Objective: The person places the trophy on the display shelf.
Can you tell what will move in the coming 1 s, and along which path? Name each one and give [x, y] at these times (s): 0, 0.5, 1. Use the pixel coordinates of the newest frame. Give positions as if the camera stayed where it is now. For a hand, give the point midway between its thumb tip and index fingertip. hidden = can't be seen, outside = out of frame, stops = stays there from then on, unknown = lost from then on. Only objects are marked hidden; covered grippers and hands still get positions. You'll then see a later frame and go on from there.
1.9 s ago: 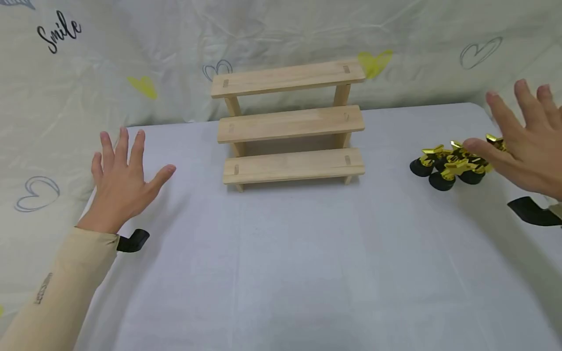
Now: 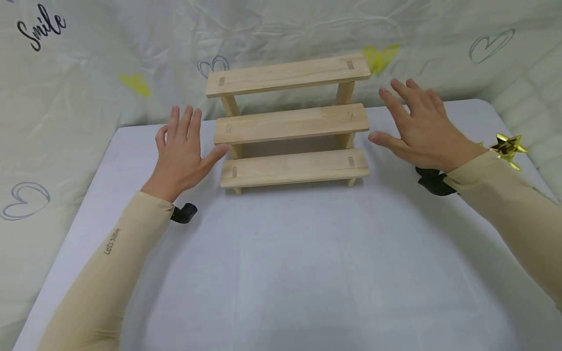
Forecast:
left hand: [218, 127] [236, 125] [245, 122]

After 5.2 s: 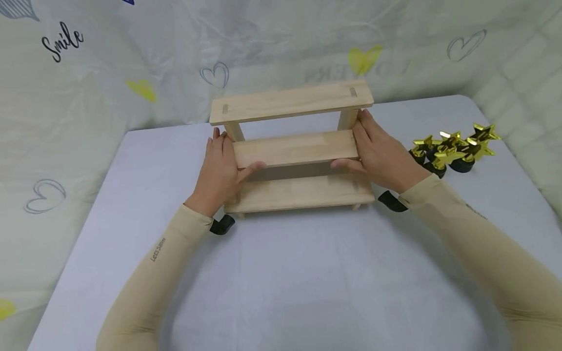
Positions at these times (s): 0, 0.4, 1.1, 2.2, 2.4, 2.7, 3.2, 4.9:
three-tier wooden display shelf: [295, 149] [298, 155] [301, 160] stops
left hand: [253, 147] [255, 155] [258, 160] [253, 162] stops
right hand: [348, 139] [353, 144] [356, 148] [383, 140] [406, 134] [449, 119] [510, 94] [524, 120]

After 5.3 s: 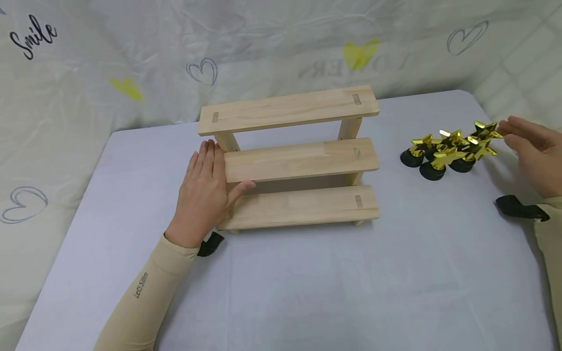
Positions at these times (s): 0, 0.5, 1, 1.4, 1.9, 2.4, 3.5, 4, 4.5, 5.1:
right hand: [519, 124] [503, 134] [498, 140] [496, 136] stops

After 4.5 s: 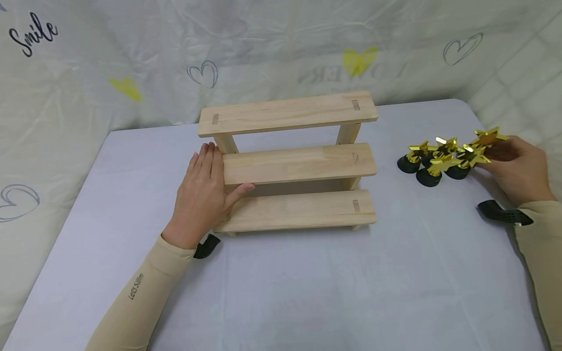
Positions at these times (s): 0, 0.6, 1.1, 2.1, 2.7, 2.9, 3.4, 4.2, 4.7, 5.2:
gold star trophy with black base: [485, 142] [486, 140] [487, 140] [487, 138] [494, 134] [499, 132] [513, 125] [514, 116] [497, 116] [474, 123]
right hand: [486, 145] [487, 143] [488, 143] [492, 144] [497, 141] [500, 139] [513, 128] [514, 118] [496, 120] unknown

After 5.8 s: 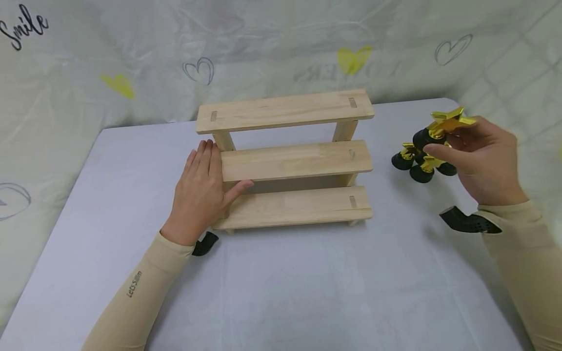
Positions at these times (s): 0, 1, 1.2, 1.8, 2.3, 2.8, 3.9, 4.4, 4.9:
gold star trophy with black base: [440, 129] [399, 148] [389, 153] [345, 176] [317, 193] [292, 208] [262, 211] [257, 207] [251, 206]
right hand: [443, 136] [403, 159] [394, 163] [352, 186] [325, 203] [300, 216] [269, 220] [263, 215] [256, 215]

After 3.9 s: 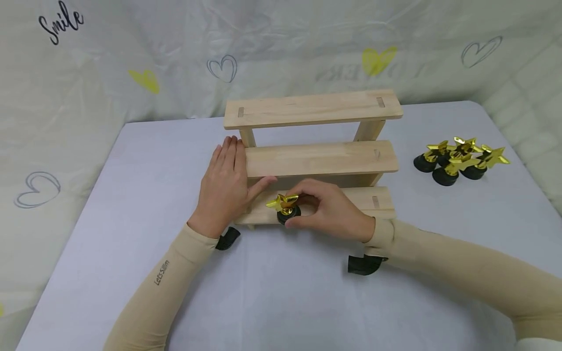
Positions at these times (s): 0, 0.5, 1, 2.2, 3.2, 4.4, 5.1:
gold star trophy with black base: [286, 208] [280, 204] [274, 203] [266, 202] stops
right hand: [292, 217] [286, 211] [279, 211] [271, 210] [270, 210] [281, 212] [357, 185]

